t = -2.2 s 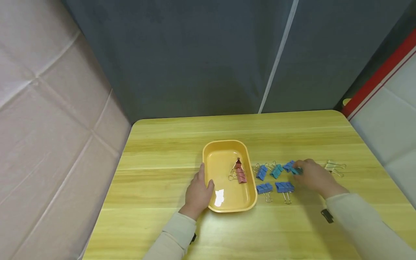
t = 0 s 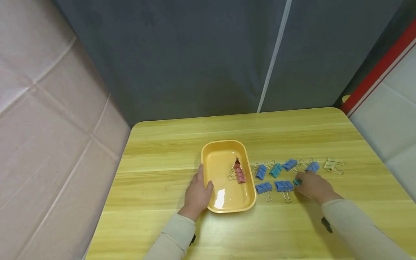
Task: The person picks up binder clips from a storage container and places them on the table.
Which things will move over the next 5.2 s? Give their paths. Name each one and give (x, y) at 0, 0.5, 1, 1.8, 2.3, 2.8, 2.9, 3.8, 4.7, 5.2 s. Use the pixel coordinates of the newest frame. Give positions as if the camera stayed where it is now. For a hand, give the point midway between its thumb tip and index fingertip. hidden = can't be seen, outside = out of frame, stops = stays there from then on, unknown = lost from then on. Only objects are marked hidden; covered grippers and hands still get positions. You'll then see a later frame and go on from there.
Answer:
right hand: (298, 185) (298, 185) (297, 186) (295, 180) (288, 168) (270, 157) (266, 156) (238, 158) (227, 162) (227, 168)

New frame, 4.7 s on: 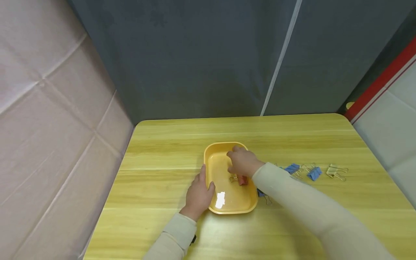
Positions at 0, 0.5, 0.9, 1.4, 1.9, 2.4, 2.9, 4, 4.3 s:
right hand: (229, 164) (229, 169) (231, 173) (235, 176) (235, 174) (234, 172) (231, 168) (228, 158) (229, 157)

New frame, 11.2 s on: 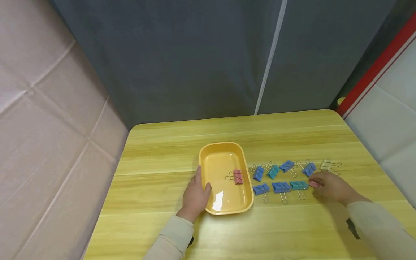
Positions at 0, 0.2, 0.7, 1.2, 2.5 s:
right hand: (312, 186) (311, 183) (303, 173) (295, 168) (254, 164)

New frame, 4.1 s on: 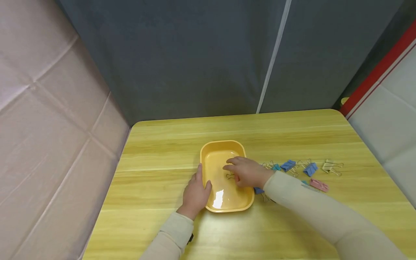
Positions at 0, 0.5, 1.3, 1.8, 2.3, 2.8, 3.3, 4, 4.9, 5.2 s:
pink binder clip: (237, 178) (236, 178) hidden hidden hidden hidden hidden (235, 170) (245, 164) (250, 162)
right hand: (231, 175) (231, 177) (232, 179) (232, 179) (230, 179) (229, 176) (229, 173) (231, 169) (240, 161) (245, 159)

